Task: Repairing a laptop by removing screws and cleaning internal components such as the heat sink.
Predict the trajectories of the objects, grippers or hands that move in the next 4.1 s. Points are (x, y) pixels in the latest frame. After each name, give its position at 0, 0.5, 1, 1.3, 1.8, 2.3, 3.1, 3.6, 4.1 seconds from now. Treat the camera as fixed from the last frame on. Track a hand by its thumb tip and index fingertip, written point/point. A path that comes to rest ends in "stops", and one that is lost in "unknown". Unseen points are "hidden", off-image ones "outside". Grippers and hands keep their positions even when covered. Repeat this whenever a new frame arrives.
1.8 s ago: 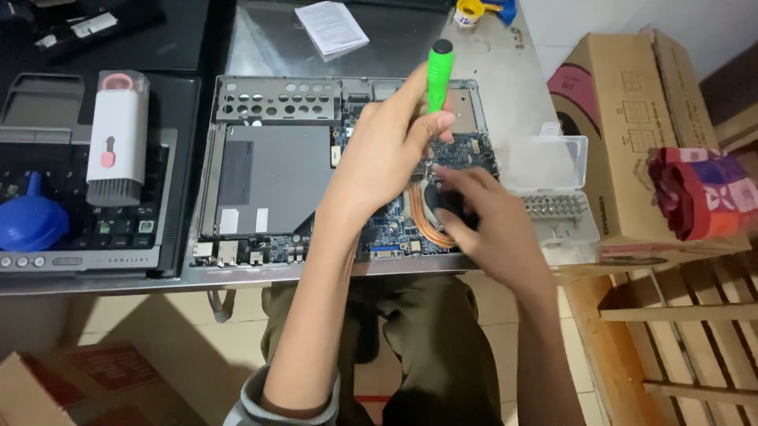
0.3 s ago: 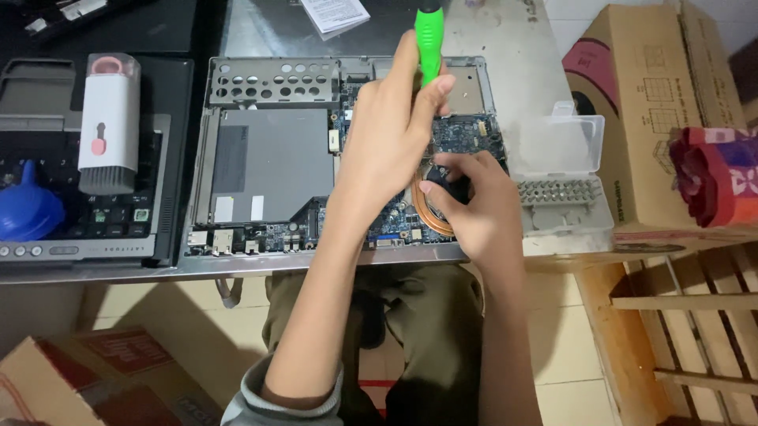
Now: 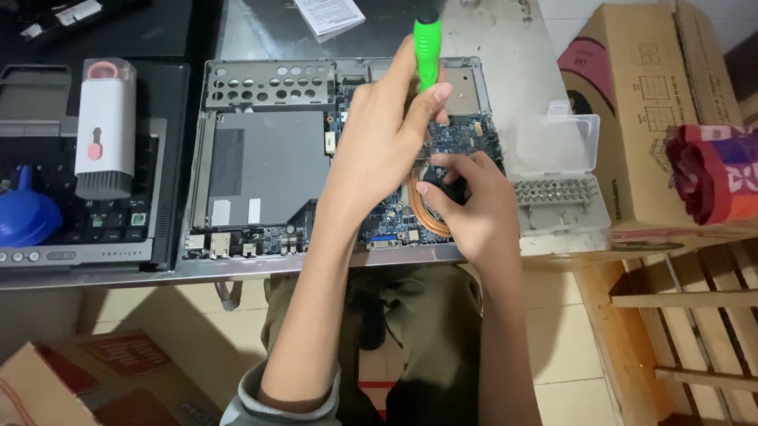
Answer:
green-handled screwdriver: (428, 78) (436, 84) (447, 85) (447, 83) (454, 87) (460, 90) (446, 95) (460, 90) (451, 88)
left hand: (439, 92)/(446, 56) (449, 97)/(458, 72) (452, 103)/(467, 99) (450, 100)/(459, 84) (463, 109)/(449, 106) (459, 113)/(455, 105) (447, 117)/(458, 102) (459, 100)/(468, 89) (457, 103)/(454, 84)
right hand: (422, 191)/(433, 163) (424, 193)/(433, 164) (492, 88)/outside (460, 49)/(431, 12) (444, 45)/(470, 15) (453, 51)/(463, 31) (448, 74)/(460, 17) (468, 72)/outside (437, 61)/(470, 19)

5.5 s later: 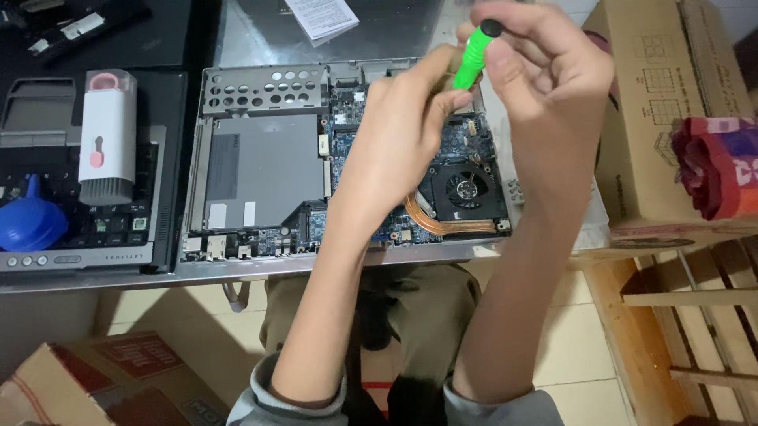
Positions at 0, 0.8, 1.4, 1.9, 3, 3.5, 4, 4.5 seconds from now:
green-handled screwdriver: (463, 82) (457, 89) (439, 82) (435, 88) (412, 121) (410, 129) (391, 109) (392, 142)
left hand: (460, 96)/(459, 79) (457, 100)/(458, 57) (444, 97)/(444, 85) (433, 108)/(438, 104) (417, 152)/(419, 153) (420, 160)/(400, 161) (414, 163)/(396, 145) (401, 169)/(402, 141)
right hand: (483, 50)/(484, 16) (434, 48)/(463, 9) (451, 47)/(459, 2) (447, 54)/(449, 10) (423, 79)/(404, 32) (422, 96)/(400, 49) (368, 129)/(386, 75) (396, 127)/(402, 77)

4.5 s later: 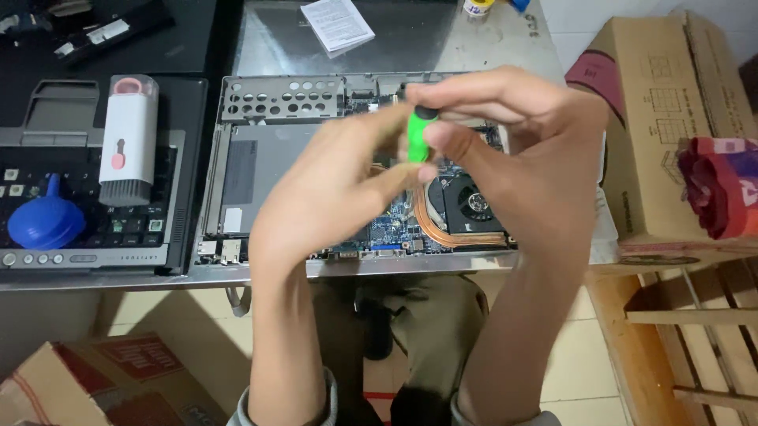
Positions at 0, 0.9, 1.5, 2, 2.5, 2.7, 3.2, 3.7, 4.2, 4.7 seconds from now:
green-handled screwdriver: (417, 151) (434, 154) (464, 142) (427, 139) (434, 124) (441, 132) (443, 127) (438, 142) (481, 148) (482, 150)
left hand: (423, 177)/(424, 151) (462, 176)/(456, 154) (431, 169)/(435, 167) (431, 176)/(419, 169) (434, 151)/(433, 136) (448, 143)/(443, 158) (436, 166)/(439, 153) (438, 162)/(476, 132) (474, 173)/(491, 166) (461, 180)/(482, 175)
right hand: (422, 138)/(430, 91) (429, 117)/(464, 111) (430, 126)/(460, 88) (402, 140)/(447, 103) (412, 127)/(447, 87) (434, 122)/(468, 80) (405, 142)/(464, 97) (428, 142)/(462, 91) (466, 138)/(485, 81) (465, 153)/(487, 105)

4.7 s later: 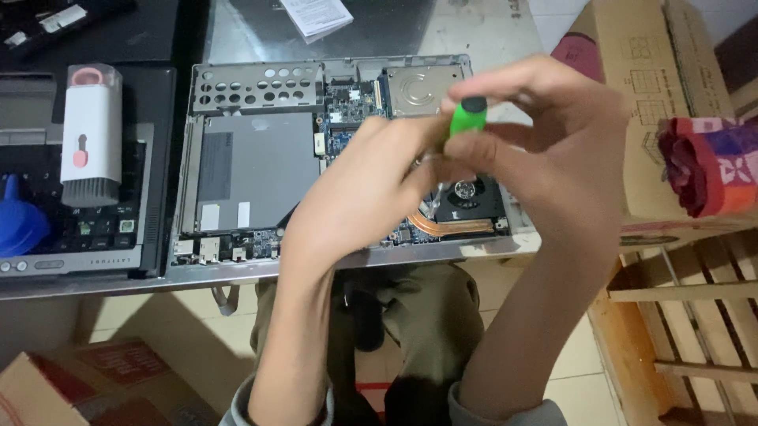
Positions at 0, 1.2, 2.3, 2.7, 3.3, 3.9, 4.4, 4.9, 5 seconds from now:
green-handled screwdriver: (461, 135) (476, 135) (487, 132) (476, 157) (455, 160) (473, 150) (455, 157) (459, 137) (473, 149)
left hand: (440, 167)/(462, 161) (459, 170)/(455, 183) (458, 175)/(470, 169) (454, 182)/(470, 171) (435, 184)/(436, 178) (462, 178)/(458, 157) (435, 184)/(412, 191) (451, 174)/(454, 174) (445, 189)/(457, 187)
right hand: (443, 139)/(463, 87) (434, 144)/(449, 93) (448, 156)/(472, 88) (468, 163)/(485, 91) (459, 165)/(460, 114) (467, 133)/(513, 98) (462, 149)/(451, 96) (436, 155)/(486, 120) (439, 170)/(514, 126)

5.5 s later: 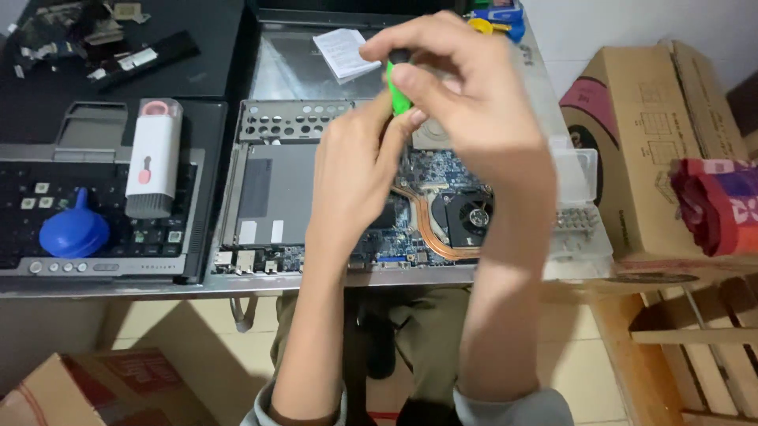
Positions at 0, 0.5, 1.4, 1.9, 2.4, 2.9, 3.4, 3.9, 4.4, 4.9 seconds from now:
green-handled screwdriver: (400, 104) (391, 106) (390, 114) (403, 111) (406, 113) (413, 113) (421, 119) (417, 123) (408, 121) (416, 113)
left hand: (417, 112)/(402, 123) (405, 111)/(397, 127) (406, 125)/(396, 144) (411, 128)/(405, 127) (419, 127)/(416, 112) (409, 128)/(416, 119) (423, 136)/(428, 119) (433, 143)/(425, 103) (425, 135)/(418, 98) (419, 130)/(427, 111)
right hand: (396, 79)/(369, 52) (379, 78)/(360, 55) (375, 91)/(366, 68) (395, 90)/(406, 58) (393, 107)/(399, 61) (425, 97)/(409, 58) (421, 99)/(419, 42) (398, 102)/(420, 40) (406, 103)/(422, 65) (427, 101)/(413, 68)

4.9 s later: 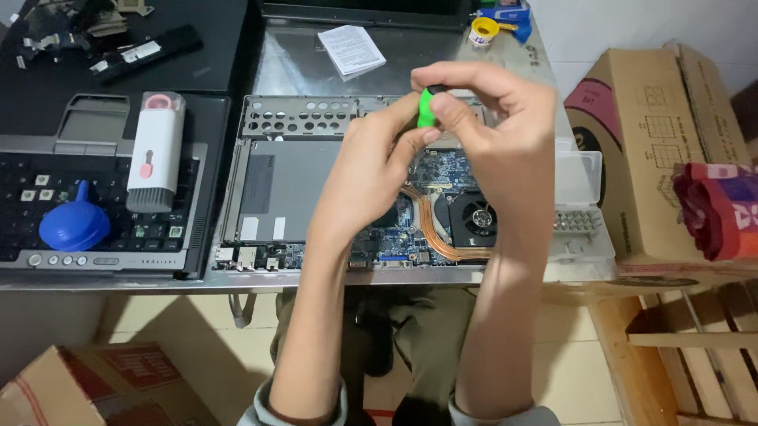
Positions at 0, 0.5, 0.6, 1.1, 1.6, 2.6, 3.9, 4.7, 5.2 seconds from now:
green-handled screwdriver: (426, 120) (417, 113) (415, 114) (423, 111) (429, 118) (268, 135) (274, 114) (286, 111) (315, 8)
left hand: (429, 137)/(437, 117) (430, 122)/(432, 111) (424, 127)/(431, 101) (428, 124)/(423, 100) (430, 132)/(436, 112) (220, 114)/(251, 115) (246, 98)/(263, 112) (261, 97)/(274, 109) (272, 8)/outside
right hand: (438, 108)/(424, 75) (433, 93)/(416, 58) (434, 93)/(417, 71) (415, 92)/(434, 70) (431, 98)/(410, 71) (649, 128)/(628, 121) (394, 161)/(385, 172) (397, 171)/(374, 184) (318, 332)/(298, 313)

